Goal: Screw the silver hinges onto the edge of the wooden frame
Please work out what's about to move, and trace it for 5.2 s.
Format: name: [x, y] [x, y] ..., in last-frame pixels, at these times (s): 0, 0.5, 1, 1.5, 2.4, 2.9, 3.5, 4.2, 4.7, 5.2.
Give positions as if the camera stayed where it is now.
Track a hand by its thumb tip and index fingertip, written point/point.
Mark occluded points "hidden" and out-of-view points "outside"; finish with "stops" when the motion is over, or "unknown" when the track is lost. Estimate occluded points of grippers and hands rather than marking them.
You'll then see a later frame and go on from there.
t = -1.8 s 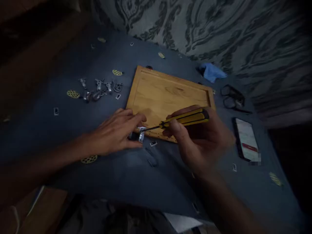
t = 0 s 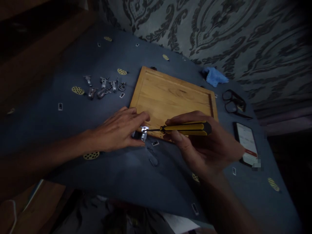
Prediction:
yellow and black screwdriver: [180, 129] [178, 130] [178, 126] [178, 128] [178, 130] [231, 126] [186, 127] [178, 127] [177, 128] [180, 129]
right hand: [166, 133]/[169, 123] [163, 133]/[165, 123] [164, 131]/[167, 115] [159, 132]/[166, 127] [171, 132]/[176, 115] [231, 115]/[231, 121] [177, 124]/[188, 122] [172, 134]/[173, 117] [161, 131]/[174, 127] [167, 132]/[177, 124]

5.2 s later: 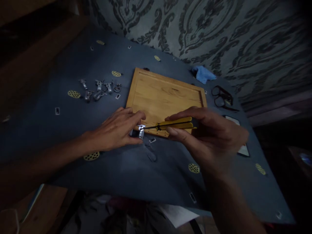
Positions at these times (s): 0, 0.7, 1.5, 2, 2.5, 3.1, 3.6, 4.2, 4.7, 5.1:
yellow and black screwdriver: [172, 124] [182, 124] [169, 121] [171, 121] [173, 122] [175, 124] [172, 124] [170, 124] [171, 125] [175, 127]
right hand: [161, 128]/[169, 119] [177, 121]/[187, 122] [161, 126]/[163, 110] [158, 123]/[171, 119] unknown

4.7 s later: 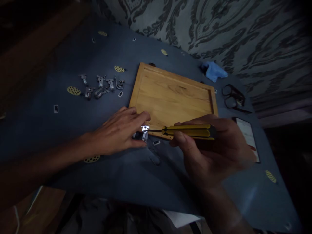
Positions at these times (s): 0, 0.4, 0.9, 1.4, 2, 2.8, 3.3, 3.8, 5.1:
yellow and black screwdriver: [183, 131] [187, 134] [191, 134] [187, 133] [183, 132] [185, 131] [203, 135] [199, 135] [188, 135]
right hand: [170, 130]/[185, 130] [170, 132]/[190, 137] [174, 132]/[195, 128] [173, 132]/[189, 127] [169, 134]/[175, 123] [170, 127]/[193, 133] [186, 134]/[208, 130] [184, 135]/[201, 127] [172, 137]/[183, 126]

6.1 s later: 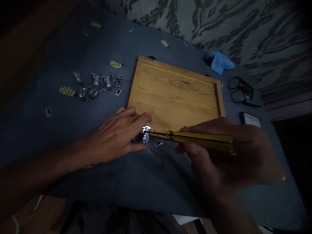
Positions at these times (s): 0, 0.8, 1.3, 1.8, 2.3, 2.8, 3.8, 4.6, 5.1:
yellow and black screwdriver: [196, 139] [193, 140] [189, 139] [196, 138] [201, 137] [197, 137] [194, 133] [194, 138] [195, 134]
right hand: [172, 139]/[183, 136] [166, 140]/[172, 129] [161, 136]/[170, 133] unknown

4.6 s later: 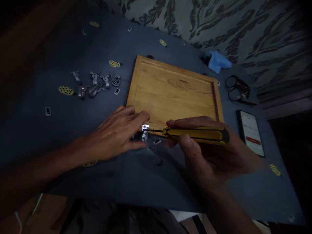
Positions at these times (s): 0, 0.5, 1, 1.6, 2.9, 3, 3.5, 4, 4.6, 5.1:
yellow and black screwdriver: [190, 134] [191, 130] [232, 143] [199, 136] [193, 147] [194, 143] [194, 146] [209, 141] [195, 143] [196, 140]
right hand: [170, 136]/[173, 124] [171, 131]/[172, 122] [198, 142]/[193, 128] [176, 138]/[179, 124] [165, 144]/[170, 137] [164, 142]/[170, 132] [166, 146]/[172, 127] [183, 141]/[186, 124] [173, 141]/[179, 130] [177, 145]/[175, 124]

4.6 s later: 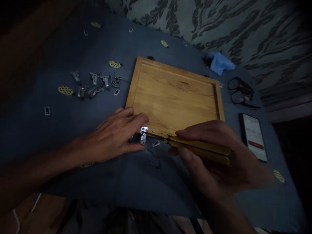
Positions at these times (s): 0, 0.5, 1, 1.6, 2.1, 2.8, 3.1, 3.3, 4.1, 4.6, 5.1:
yellow and black screwdriver: [193, 148] [193, 145] [213, 148] [195, 144] [186, 138] [183, 135] [181, 135] [184, 136] [194, 136] [199, 113] [177, 94]
right hand: [170, 145]/[176, 134] [174, 149]/[172, 128] [188, 147]/[198, 127] [176, 145]/[179, 128] [169, 146]/[177, 115] [168, 143]/[162, 131] [169, 145]/[161, 134] [168, 145]/[166, 125] [177, 138]/[187, 124] [193, 110]/[207, 104] [184, 89]/[185, 90]

